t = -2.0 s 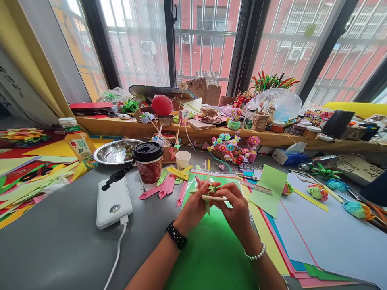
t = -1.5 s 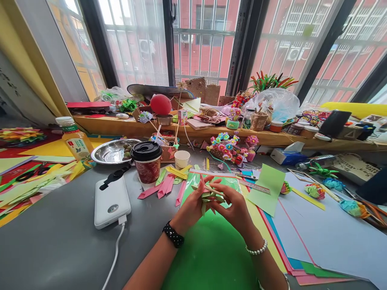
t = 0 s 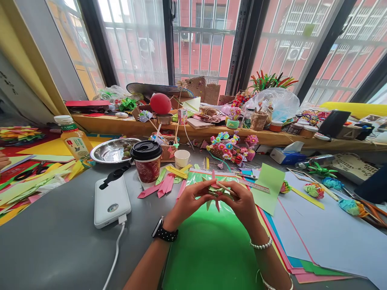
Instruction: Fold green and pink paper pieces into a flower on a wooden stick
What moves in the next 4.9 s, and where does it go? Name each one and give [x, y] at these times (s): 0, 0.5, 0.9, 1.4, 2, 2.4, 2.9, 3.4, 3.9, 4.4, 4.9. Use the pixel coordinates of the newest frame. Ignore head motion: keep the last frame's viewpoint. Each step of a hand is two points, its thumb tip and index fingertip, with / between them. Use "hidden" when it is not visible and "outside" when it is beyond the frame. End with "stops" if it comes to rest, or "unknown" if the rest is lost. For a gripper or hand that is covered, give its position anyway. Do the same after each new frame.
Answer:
green and pink paper flower: [214, 192] [215, 192] [212, 192] [211, 193] [212, 195] [212, 196] [207, 186] [210, 193] [213, 198] stops
thin wooden stick: [227, 190] [228, 190] [227, 194] [225, 195] [226, 196] [226, 197] [226, 193] [227, 198] [233, 197] [234, 198] [234, 203]
left hand: [214, 197]/[217, 179] [215, 201]/[217, 181] [215, 202]/[217, 182] [211, 200]/[217, 184] [211, 200]/[217, 185] [210, 201]/[217, 188] [211, 191]/[210, 178] [214, 195]/[214, 180] [208, 192]/[209, 186] [210, 194]/[210, 196] [211, 194]/[212, 196]
right hand: [216, 196]/[217, 186] [217, 197]/[216, 184] [216, 197]/[216, 189] [215, 199]/[213, 187] [216, 197]/[215, 191] [216, 197]/[214, 191] [222, 190]/[216, 189] [215, 194]/[212, 192] [216, 193]/[212, 192] [213, 195]/[210, 197] [214, 192]/[215, 199]

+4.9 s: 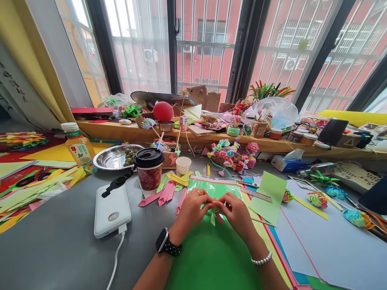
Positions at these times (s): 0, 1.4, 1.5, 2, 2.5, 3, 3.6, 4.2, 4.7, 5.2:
green and pink paper flower: [215, 209] [213, 212] [213, 211] [213, 210] [209, 198] [207, 198] [204, 196] [202, 196] [204, 195] [205, 194]
thin wooden stick: [236, 213] [236, 214] [236, 214] [237, 215] [231, 206] [226, 207] stops
left hand: [213, 203]/[214, 205] [215, 205]/[214, 205] [215, 205]/[215, 205] [215, 204]/[217, 206] [196, 182]/[204, 182] [199, 183]/[219, 189] [198, 186]/[206, 184] stops
right hand: [216, 201]/[217, 209] [217, 202]/[217, 209] [218, 202]/[217, 209] [217, 203]/[216, 209] [217, 202]/[217, 207] [213, 206]/[213, 211] [212, 207]/[205, 202] stops

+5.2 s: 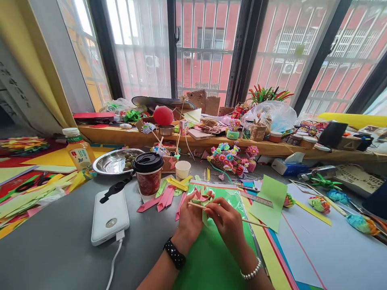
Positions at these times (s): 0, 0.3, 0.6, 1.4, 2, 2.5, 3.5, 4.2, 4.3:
left hand: [198, 193]/[204, 191] [198, 193]/[206, 192] [198, 192]/[205, 190] [200, 193]/[207, 190] [202, 196]/[208, 193] [202, 199]/[210, 189] [205, 198]/[211, 186] stops

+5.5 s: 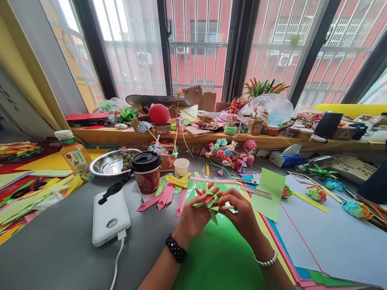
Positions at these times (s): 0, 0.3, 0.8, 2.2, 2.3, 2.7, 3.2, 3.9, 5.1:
green and pink paper flower: [209, 201] [210, 200] [209, 201] [214, 206] [214, 207] [214, 208] [213, 207] [212, 214] [207, 206]
thin wooden stick: [230, 208] [231, 210] [232, 209] [236, 214] [235, 214] [237, 214] [239, 210] [235, 215] [231, 212]
left hand: [207, 196]/[211, 181] [209, 198]/[212, 181] [207, 199]/[215, 182] [213, 212]/[217, 193] [213, 213]/[217, 195] [214, 214]/[218, 199] [214, 216]/[216, 195] [213, 226]/[216, 209] [216, 219]/[217, 203]
right hand: [218, 206]/[217, 208] [219, 204]/[218, 207] [217, 205]/[219, 197] [219, 214]/[217, 195] [219, 213]/[217, 197] [218, 211]/[219, 203] [219, 209]/[218, 200] [217, 212]/[220, 213] [218, 207]/[217, 209]

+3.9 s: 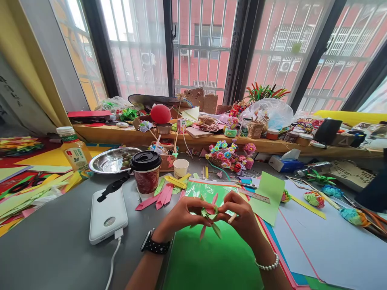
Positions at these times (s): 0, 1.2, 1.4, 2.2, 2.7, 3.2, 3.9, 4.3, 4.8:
green and pink paper flower: [210, 216] [205, 208] [211, 198] [216, 189] [204, 189] [208, 199] [210, 202] [213, 202] [214, 201]
thin wooden stick: [233, 217] [230, 214] [230, 213] [234, 209] [230, 206] [228, 199] [233, 209] [240, 208] [241, 208]
left hand: [211, 228]/[215, 211] [214, 221]/[216, 205] [207, 202]/[206, 192] [204, 191]/[199, 183] [199, 188]/[199, 187] [203, 189]/[196, 182] [203, 190]/[200, 184] [210, 204]/[213, 203] [211, 205]/[214, 205]
right hand: [215, 214]/[218, 215] [217, 209]/[216, 211] [220, 205]/[220, 208] [224, 199]/[225, 201] [223, 204]/[220, 193] [226, 199]/[219, 193] [217, 205]/[213, 204] stops

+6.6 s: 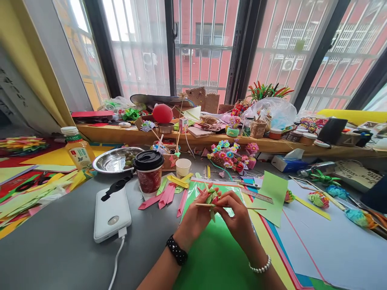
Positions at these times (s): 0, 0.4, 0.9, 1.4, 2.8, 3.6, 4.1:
green and pink paper flower: [212, 197] [209, 199] [209, 197] [207, 197] [207, 201] [205, 210] [205, 210]
left hand: [208, 191]/[212, 182] [206, 191]/[211, 182] [210, 194]/[211, 187] [207, 191]/[209, 182] [206, 190]/[210, 183] [207, 191]/[217, 197] [207, 192]/[218, 196]

